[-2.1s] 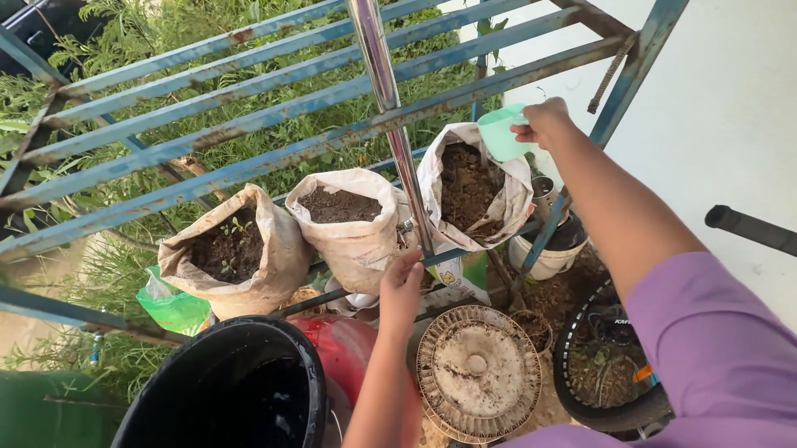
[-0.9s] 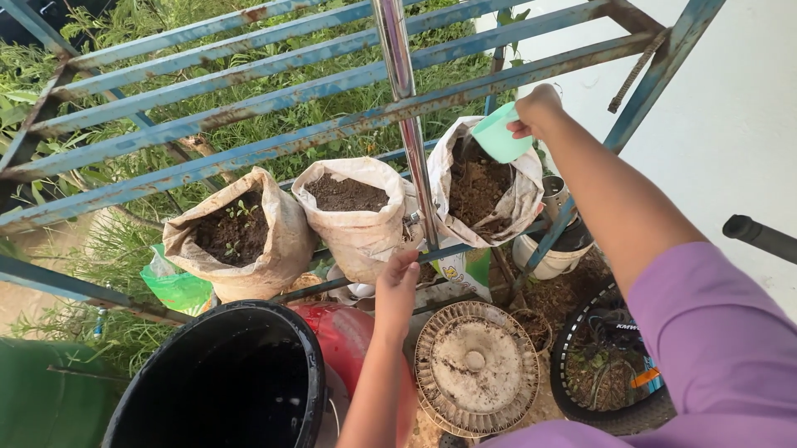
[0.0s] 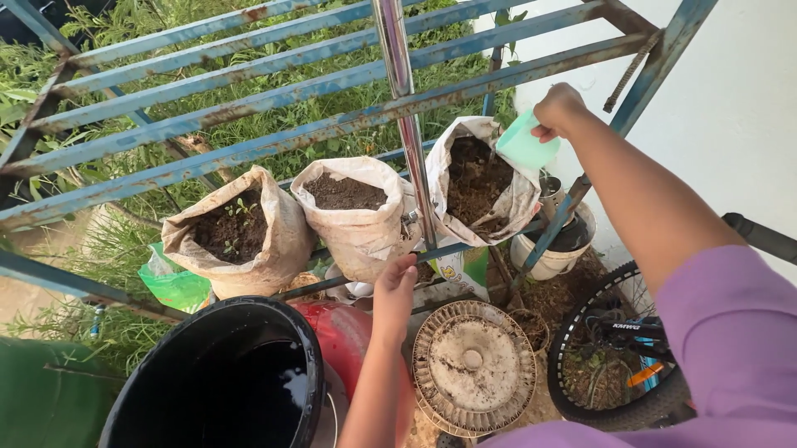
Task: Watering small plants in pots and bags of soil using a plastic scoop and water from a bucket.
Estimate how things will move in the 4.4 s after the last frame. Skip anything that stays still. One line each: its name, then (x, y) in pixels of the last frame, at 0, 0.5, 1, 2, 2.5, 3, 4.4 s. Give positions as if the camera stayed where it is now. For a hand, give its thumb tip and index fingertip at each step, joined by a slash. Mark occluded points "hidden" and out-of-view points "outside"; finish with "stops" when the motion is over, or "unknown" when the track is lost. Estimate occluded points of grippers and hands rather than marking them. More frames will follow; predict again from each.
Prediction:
mint green plastic scoop: (528, 141) (521, 143) (517, 149) (506, 174) (515, 188) (507, 177) (270, 410)
left hand: (413, 269)/(415, 259) (417, 268)/(418, 258) (436, 267)/(438, 258) (448, 259)/(453, 250) (426, 277)/(431, 269) (397, 320)/(402, 309) outside/(188, 444)
right hand: (541, 108)/(545, 113) (539, 111)/(540, 115) (530, 123)/(529, 133) (516, 158)/(515, 168) (523, 170)/(521, 179) (546, 174)/(537, 175) (261, 390)/(263, 389)

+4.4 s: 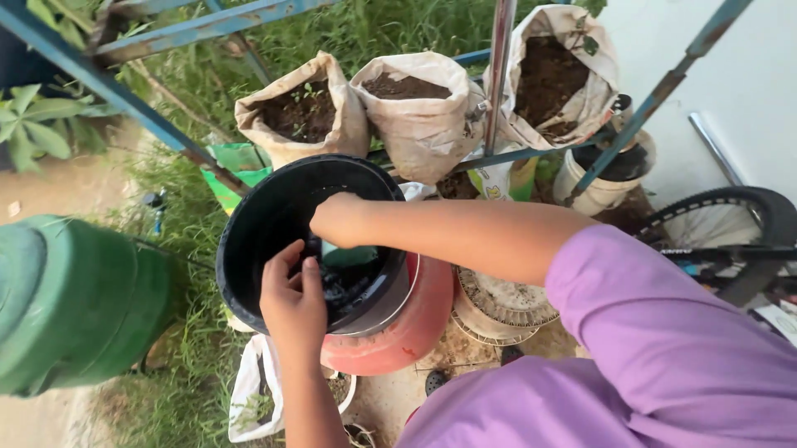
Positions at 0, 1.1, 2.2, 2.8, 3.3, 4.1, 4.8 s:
mint green plastic scoop: (347, 253) (330, 241) (236, 423) (286, 393) (293, 382) (283, 394) (279, 401)
left hand: (308, 259)/(298, 243) (297, 256)/(274, 237) (219, 446)/(218, 421) (259, 405)/(266, 384) (301, 370)/(308, 360) (283, 394)/(288, 380) (279, 405)/(283, 391)
right hand: (341, 234)/(342, 235) (374, 201)/(372, 216) (303, 404)/(294, 402) (325, 400)/(324, 400) (330, 389)/(332, 390) (318, 394)/(323, 395) (310, 401)/(319, 402)

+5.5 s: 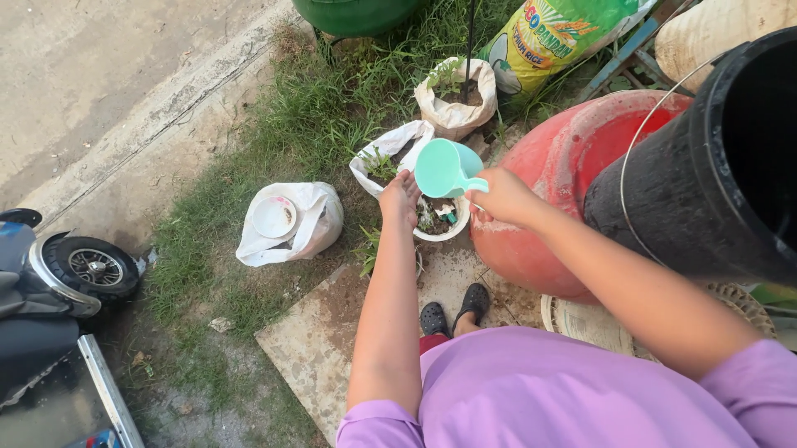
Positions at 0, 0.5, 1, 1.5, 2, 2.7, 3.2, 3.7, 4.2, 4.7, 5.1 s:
mint green plastic scoop: (448, 169) (450, 173) (415, 221) (390, 211) (390, 218) (375, 231) (370, 228) (370, 202) outside (695, 173) (655, 165)
left hand: (399, 176)/(407, 171) (398, 182)/(407, 177) (384, 228)/(390, 221) (359, 233)/(366, 230) (359, 235)/(367, 229) (359, 249)/(368, 245) (363, 245)/(370, 242) (366, 237)/(364, 233) (406, 178)/(398, 168) (621, 135)/(639, 114) (631, 135)/(639, 117)
right hand: (467, 195)/(471, 201) (472, 201)/(472, 202) (437, 249)/(438, 235) (410, 238)/(413, 225) (409, 248)/(416, 238) (401, 263)/(407, 256) (415, 269)/(406, 257) (426, 252)/(408, 227) outside (746, 193)/(743, 202) (675, 184)/(680, 200)

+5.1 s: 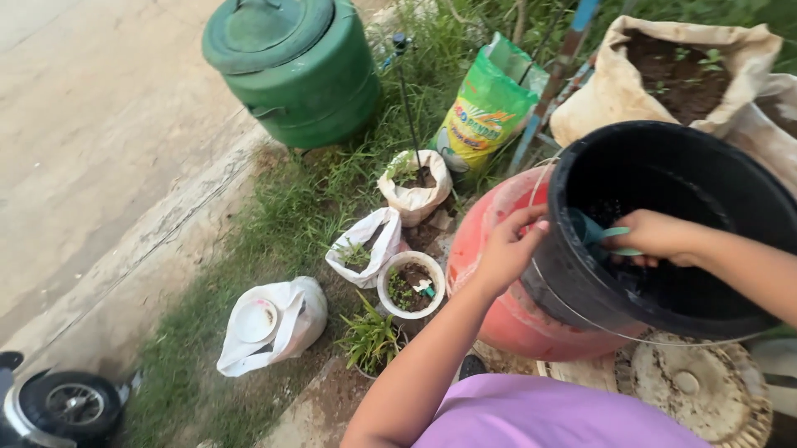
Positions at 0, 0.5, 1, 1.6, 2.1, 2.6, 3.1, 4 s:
mint green plastic scoop: (588, 231) (632, 228) (523, 176) (369, 186) (352, 180) stops
left hand: (544, 225)/(549, 208) (471, 238)/(483, 229) (374, 224)/(383, 221) (333, 202)/(341, 198) (343, 194)/(350, 198) (337, 206)/(337, 201) (332, 210)/(339, 207) (335, 217)/(340, 213)
right hand: (609, 246)/(618, 258) (698, 259)/(679, 263) (580, 229)/(556, 223) (390, 212)/(391, 213) (370, 198)/(372, 198) (367, 194)/(369, 193) (364, 194)/(367, 191) (364, 197)/(368, 185)

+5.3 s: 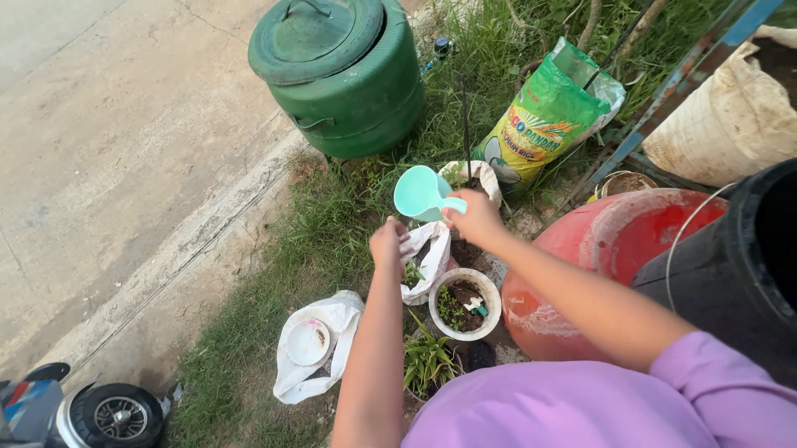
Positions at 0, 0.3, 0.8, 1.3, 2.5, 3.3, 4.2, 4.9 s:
mint green plastic scoop: (423, 195) (414, 233) (413, 237) (456, 206) (529, 94) (537, 94) (529, 94) outside
left hand: (391, 219)/(403, 223) (434, 239)/(445, 244) (426, 251)/(437, 260) (431, 233)/(444, 238) (433, 225)/(442, 224) (434, 223)/(442, 222) (441, 216)/(448, 216) (625, 195)/(625, 183)
right hand: (444, 211)/(446, 200) (447, 244)/(452, 243) (444, 246)/(436, 265) (467, 221)/(460, 224) (520, 108)/(528, 109) (525, 115)/(531, 115) (517, 123)/(524, 119) outside

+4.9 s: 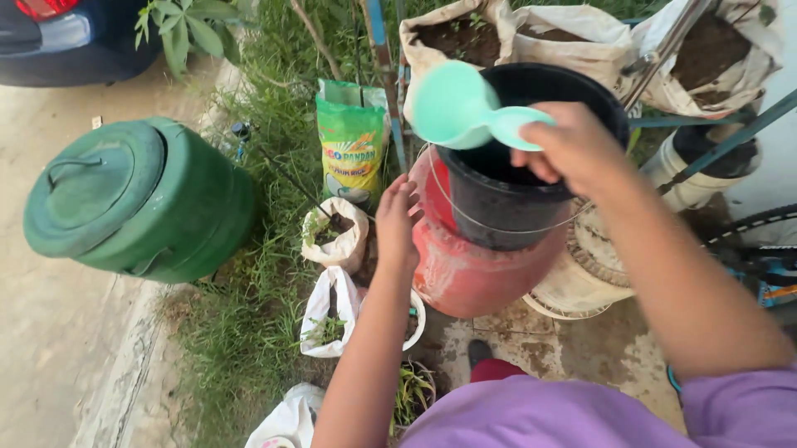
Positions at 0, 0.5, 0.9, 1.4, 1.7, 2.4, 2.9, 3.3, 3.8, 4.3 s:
mint green plastic scoop: (461, 108) (500, 182) (480, 199) (495, 172) (485, 133) (331, 193) (338, 189) (337, 170) (332, 180) (325, 167)
left hand: (406, 187)/(407, 176) (438, 178)/(430, 162) (451, 177)/(439, 164) (454, 186)/(439, 172) (422, 215)/(419, 202) (304, 265)/(311, 257) (272, 283)/(279, 275) (266, 276)/(273, 268) (260, 277)/(267, 270) (256, 282)/(263, 275)
right hand: (523, 127)/(506, 133) (514, 173)/(526, 183) (492, 192)/(497, 203) (567, 158)/(553, 173) (585, 125)/(554, 140) (360, 186)/(352, 194) (346, 182)/(344, 187) (344, 163)/(343, 170) (337, 174)/(342, 176) (332, 162)/(335, 170)

